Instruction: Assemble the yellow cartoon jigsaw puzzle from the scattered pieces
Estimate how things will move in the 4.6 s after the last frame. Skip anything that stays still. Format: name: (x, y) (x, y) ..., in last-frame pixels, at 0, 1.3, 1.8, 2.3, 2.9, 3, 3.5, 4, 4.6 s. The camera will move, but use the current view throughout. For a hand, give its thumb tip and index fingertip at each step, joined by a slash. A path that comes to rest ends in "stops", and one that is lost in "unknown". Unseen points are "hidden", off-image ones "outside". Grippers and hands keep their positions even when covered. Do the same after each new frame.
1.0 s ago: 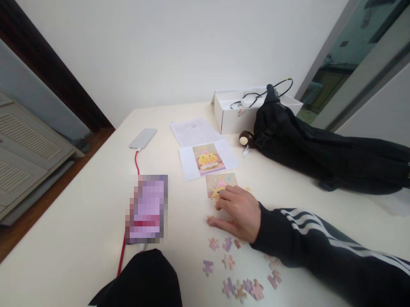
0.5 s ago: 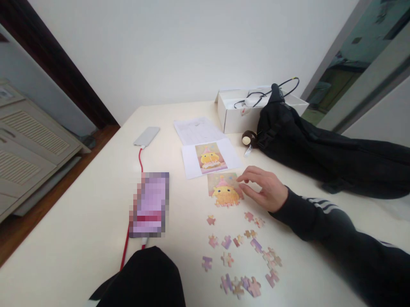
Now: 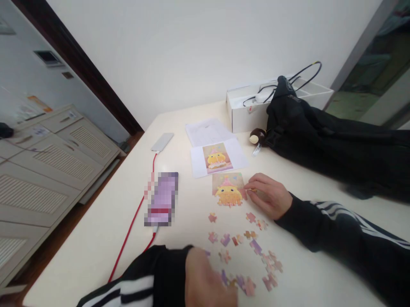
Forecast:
pinkish-orange jigsaw piece: (213, 217) (214, 209) (215, 196) (215, 196) (216, 200) (214, 203) (213, 204) (216, 200) (217, 199)

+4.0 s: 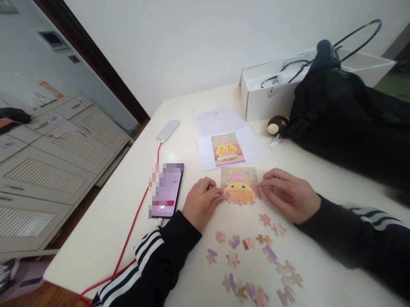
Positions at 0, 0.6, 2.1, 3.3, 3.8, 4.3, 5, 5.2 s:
pinkish-orange jigsaw piece: (224, 196) (226, 196) hidden (223, 189) (222, 195) (235, 205) (236, 208) (234, 218)
yellow and pink jigsaw piece: (259, 187) (260, 187) (259, 199) (250, 178) (255, 170) (240, 200) (239, 202) (246, 201)
left hand: (226, 195)/(222, 193) (226, 195)/(227, 188) (227, 184)/(231, 181) (221, 188)/(222, 187) (222, 196)/(223, 197) (237, 204)/(233, 201) (238, 209)/(236, 199) (232, 217)/(235, 212)
right hand: (265, 186)/(259, 190) (265, 186)/(258, 189) (266, 199)/(263, 202) (249, 177)/(246, 180) (254, 168)/(253, 173) (245, 201)/(239, 197) (242, 206)/(240, 208) (247, 202)/(243, 205)

